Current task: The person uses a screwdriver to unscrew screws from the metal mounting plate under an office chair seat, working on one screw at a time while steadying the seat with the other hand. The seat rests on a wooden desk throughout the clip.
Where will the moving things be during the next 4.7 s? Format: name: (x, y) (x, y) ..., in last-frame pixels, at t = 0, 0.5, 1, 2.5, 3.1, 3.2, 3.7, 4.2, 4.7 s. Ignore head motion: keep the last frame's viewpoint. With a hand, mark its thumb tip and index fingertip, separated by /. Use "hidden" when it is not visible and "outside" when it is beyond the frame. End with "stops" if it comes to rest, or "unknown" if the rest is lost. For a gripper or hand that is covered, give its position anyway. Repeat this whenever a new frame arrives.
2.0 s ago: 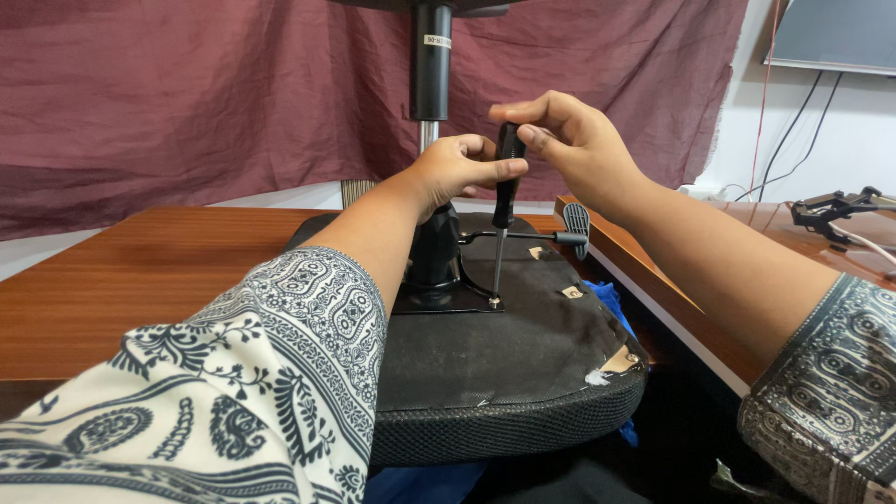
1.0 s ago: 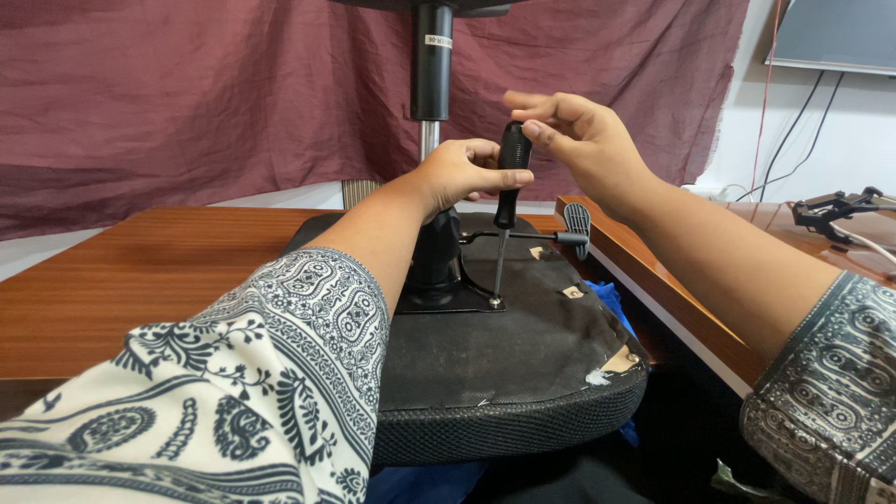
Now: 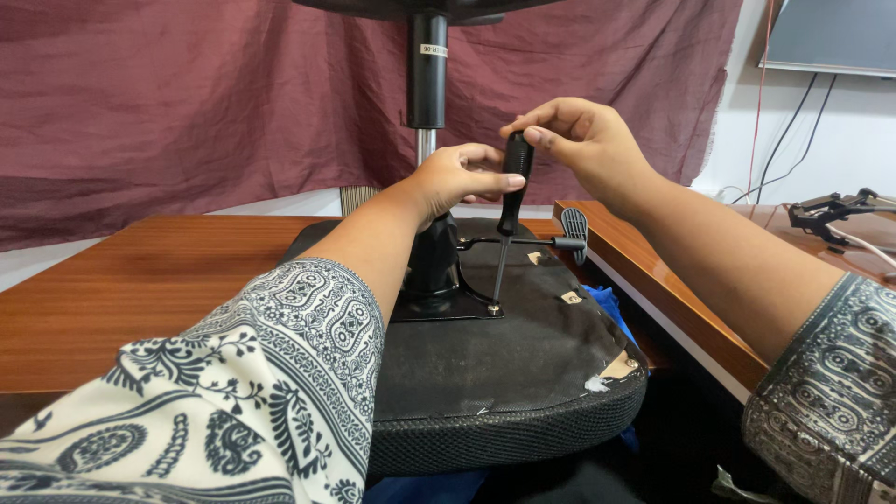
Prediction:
right hand: (530, 133)/(522, 130) (523, 142)/(511, 128) (518, 141)/(516, 134) (515, 144)/(513, 137) (514, 137)/(507, 135) (517, 148)/(504, 136) (518, 143)/(517, 137) (519, 142)/(526, 137) (522, 143)/(527, 136)

